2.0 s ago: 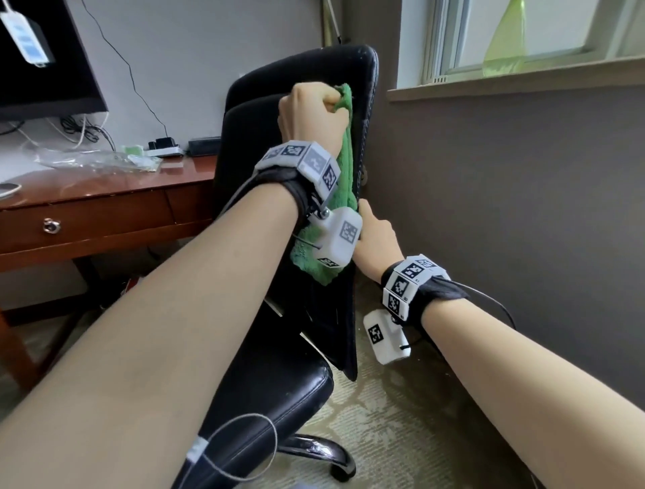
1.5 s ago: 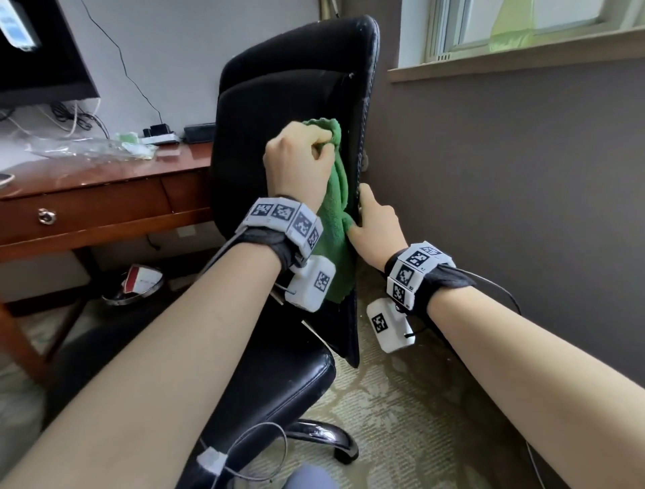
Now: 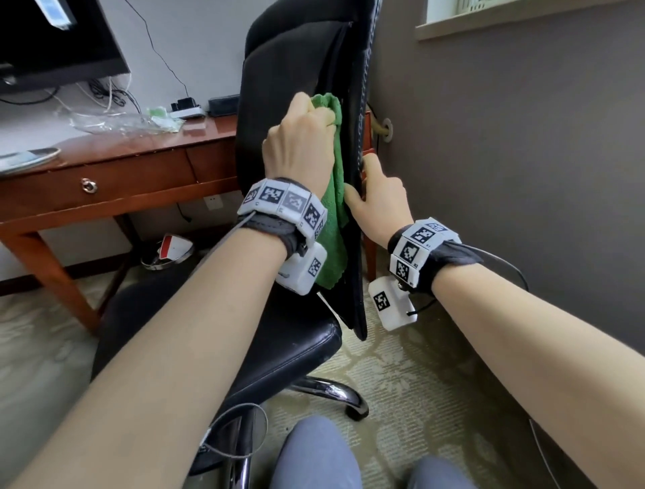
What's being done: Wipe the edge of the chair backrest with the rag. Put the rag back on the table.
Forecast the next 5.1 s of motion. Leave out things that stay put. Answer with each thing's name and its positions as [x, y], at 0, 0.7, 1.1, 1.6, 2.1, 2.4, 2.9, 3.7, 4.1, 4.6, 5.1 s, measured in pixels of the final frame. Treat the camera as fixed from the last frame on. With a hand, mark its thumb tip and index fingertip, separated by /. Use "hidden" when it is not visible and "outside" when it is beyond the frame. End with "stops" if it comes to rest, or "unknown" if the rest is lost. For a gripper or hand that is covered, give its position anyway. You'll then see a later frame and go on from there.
green rag: [332, 194] [337, 184] [322, 216] [320, 190] [321, 243] [325, 181] [327, 266] [362, 197] outside outside outside
left hand: [332, 117]/[329, 125] [338, 98]/[335, 103] [321, 151]/[322, 156] [323, 101]/[318, 109] [320, 164]/[325, 174] [328, 83]/[322, 96] [316, 208]/[321, 214] [352, 154]/[369, 154] outside outside outside
right hand: [347, 184]/[358, 168] [347, 188]/[359, 171] [347, 187]/[359, 170] [349, 184]/[359, 170] [347, 184]/[358, 171] [355, 191]/[360, 172] [369, 218]/[358, 172] [375, 165]/[365, 155] outside outside outside

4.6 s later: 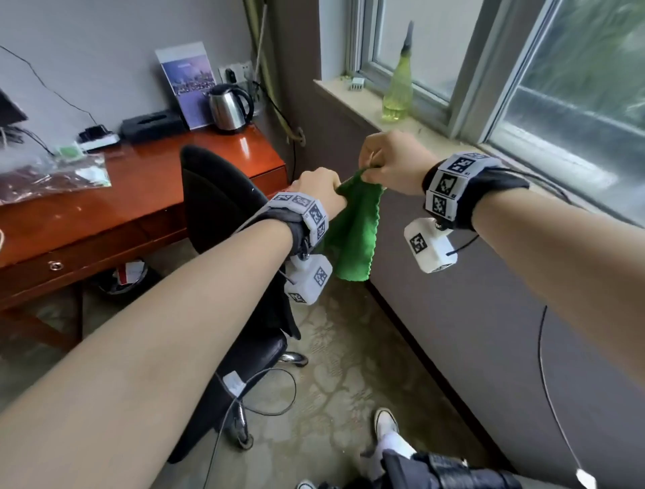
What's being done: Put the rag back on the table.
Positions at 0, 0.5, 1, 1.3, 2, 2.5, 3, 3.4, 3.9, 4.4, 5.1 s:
green rag: [354, 227] [366, 159] [313, 153] [285, 148] [254, 151] [250, 147] [254, 158] [254, 161] [256, 166] [258, 162] [250, 160]
left hand: [339, 200]/[338, 200] [318, 161]/[321, 163] [279, 149]/[282, 150] [250, 148]/[252, 152] [221, 146]/[221, 148] [217, 139]/[220, 139] [232, 172]/[235, 172] [233, 178]/[234, 180] [225, 167]/[225, 167] [243, 158]/[240, 155] [268, 155]/[265, 156]
right hand: [367, 175]/[364, 169] [382, 114]/[380, 112] [329, 123]/[324, 125] [303, 124]/[297, 127] [264, 132]/[264, 133] [260, 128]/[259, 129] [275, 153]/[275, 149] [274, 159]/[279, 156] [269, 151]/[270, 150] [270, 151]/[270, 149] [264, 146]/[266, 147]

